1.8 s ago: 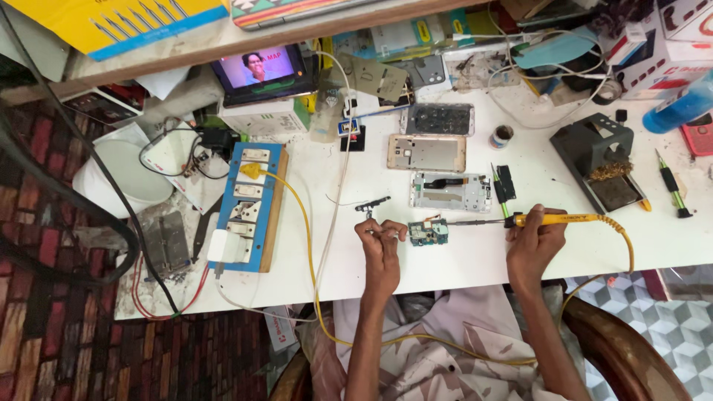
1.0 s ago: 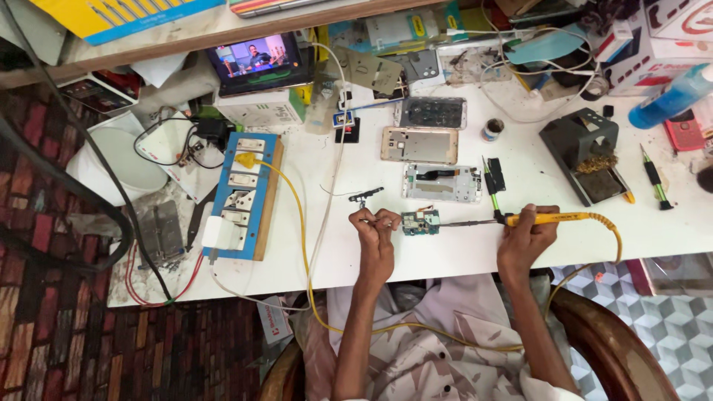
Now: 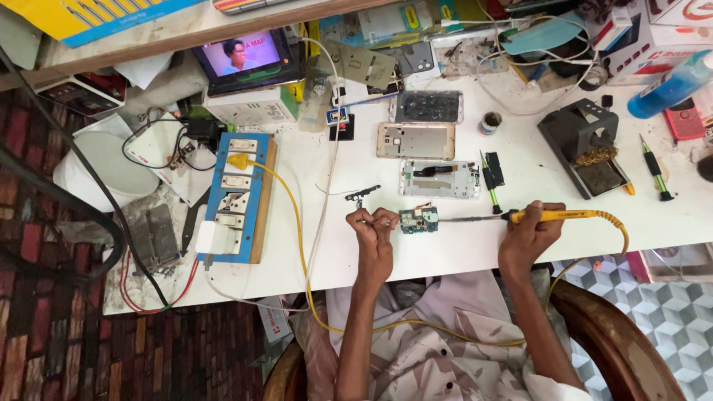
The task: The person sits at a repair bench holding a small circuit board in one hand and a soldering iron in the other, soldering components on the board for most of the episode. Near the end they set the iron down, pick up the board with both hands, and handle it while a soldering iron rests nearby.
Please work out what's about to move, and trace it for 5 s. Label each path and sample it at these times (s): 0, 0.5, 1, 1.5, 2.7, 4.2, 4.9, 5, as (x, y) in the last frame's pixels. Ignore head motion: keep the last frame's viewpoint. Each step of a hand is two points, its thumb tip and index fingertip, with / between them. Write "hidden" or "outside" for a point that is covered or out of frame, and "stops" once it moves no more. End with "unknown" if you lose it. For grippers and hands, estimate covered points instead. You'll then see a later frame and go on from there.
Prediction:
yellow soldering iron: (541, 215) (538, 211) (538, 207) (532, 206) (531, 207) (531, 207) (523, 205) (523, 206)
right hand: (539, 201)/(533, 208) (532, 196)/(528, 204) (530, 193)/(524, 202) (525, 193)/(523, 202) (526, 193)/(522, 204) (523, 194)/(519, 201) (515, 192)/(511, 202) (515, 192)/(511, 202)

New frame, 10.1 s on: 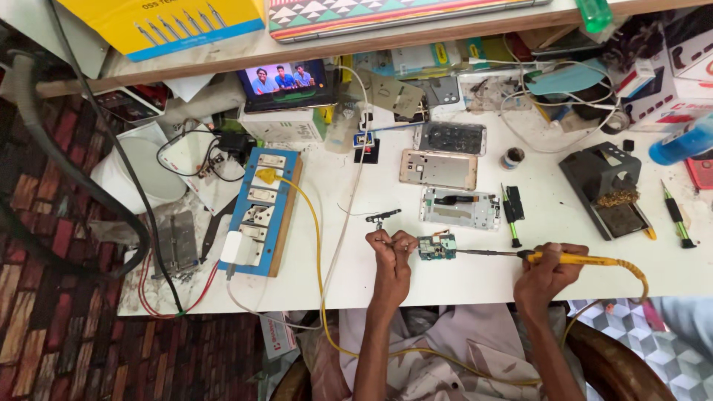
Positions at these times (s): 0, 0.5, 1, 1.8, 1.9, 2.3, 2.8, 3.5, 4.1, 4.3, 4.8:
yellow soldering iron: (561, 258) (553, 262) (555, 263) (550, 259) (550, 258) (551, 250) (551, 249) stops
right hand: (554, 244)/(554, 249) (549, 250)/(547, 257) (550, 249)/(548, 256) (540, 241)/(538, 250) (541, 240)/(539, 249) (542, 233)/(536, 244) stops

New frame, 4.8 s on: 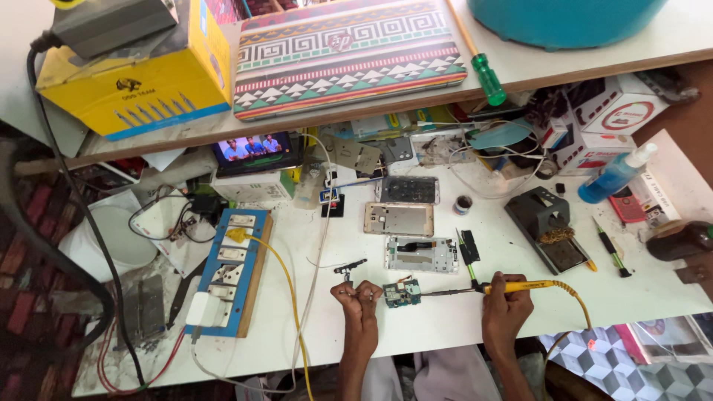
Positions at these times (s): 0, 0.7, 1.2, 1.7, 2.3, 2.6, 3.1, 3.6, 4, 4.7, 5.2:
yellow soldering iron: (510, 286) (509, 286) (511, 285) (513, 286) (511, 293) (513, 302) (506, 292) (502, 285) (497, 288) (485, 298) (486, 305)
right hand: (499, 273)/(495, 284) (496, 272)/(495, 282) (499, 272)/(498, 284) (501, 272)/(500, 282) (499, 277)/(499, 288) (502, 285)/(504, 293) (496, 279)/(493, 286) (494, 272)/(489, 279) (489, 273)/(488, 280) (477, 284)/(481, 290) (479, 290)/(480, 300)

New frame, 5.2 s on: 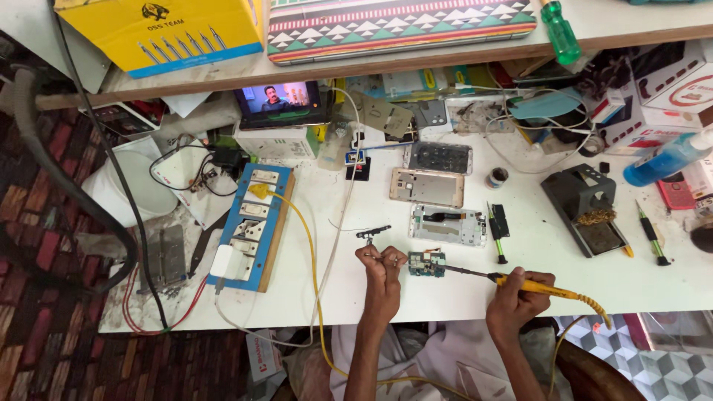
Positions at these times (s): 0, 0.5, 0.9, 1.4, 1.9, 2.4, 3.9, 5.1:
yellow soldering iron: (526, 285) (530, 283) (531, 281) (528, 278) (530, 276) (532, 269) (530, 261) (524, 264)
left hand: (391, 254)/(382, 258) (392, 257)/(383, 262) (391, 261)/(383, 263) (385, 253)/(380, 255) (386, 254)/(380, 256) (383, 246)/(380, 241) (387, 247)/(383, 249) (380, 247)/(378, 241)
right hand: (519, 269)/(519, 279) (524, 268)/(523, 276) (525, 266)/(523, 272) (522, 262)/(521, 269) (525, 260)/(522, 266) (524, 253)/(520, 259) (522, 246)/(518, 253) (517, 247)/(513, 258)

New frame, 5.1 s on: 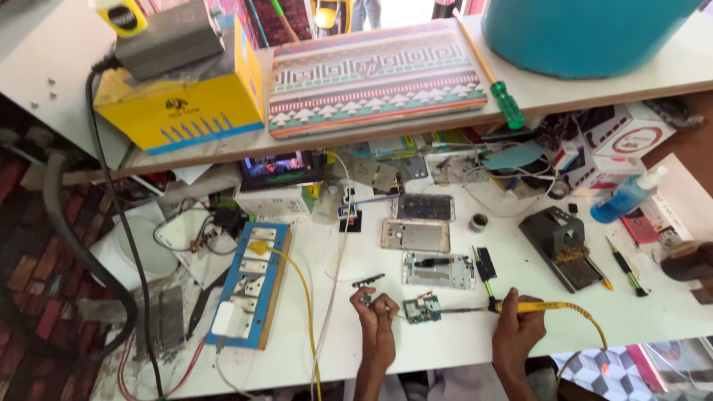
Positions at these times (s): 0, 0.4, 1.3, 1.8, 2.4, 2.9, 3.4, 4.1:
yellow soldering iron: (522, 307) (523, 306) (533, 308) (525, 310) (522, 307) (520, 323) (517, 323) (524, 322)
right hand: (513, 291)/(511, 302) (515, 290)/(512, 300) (527, 292)/(525, 302) (516, 295)/(515, 305) (514, 290)/(512, 300) (510, 304)/(511, 316) (506, 306)/(508, 317) (514, 306)/(514, 317)

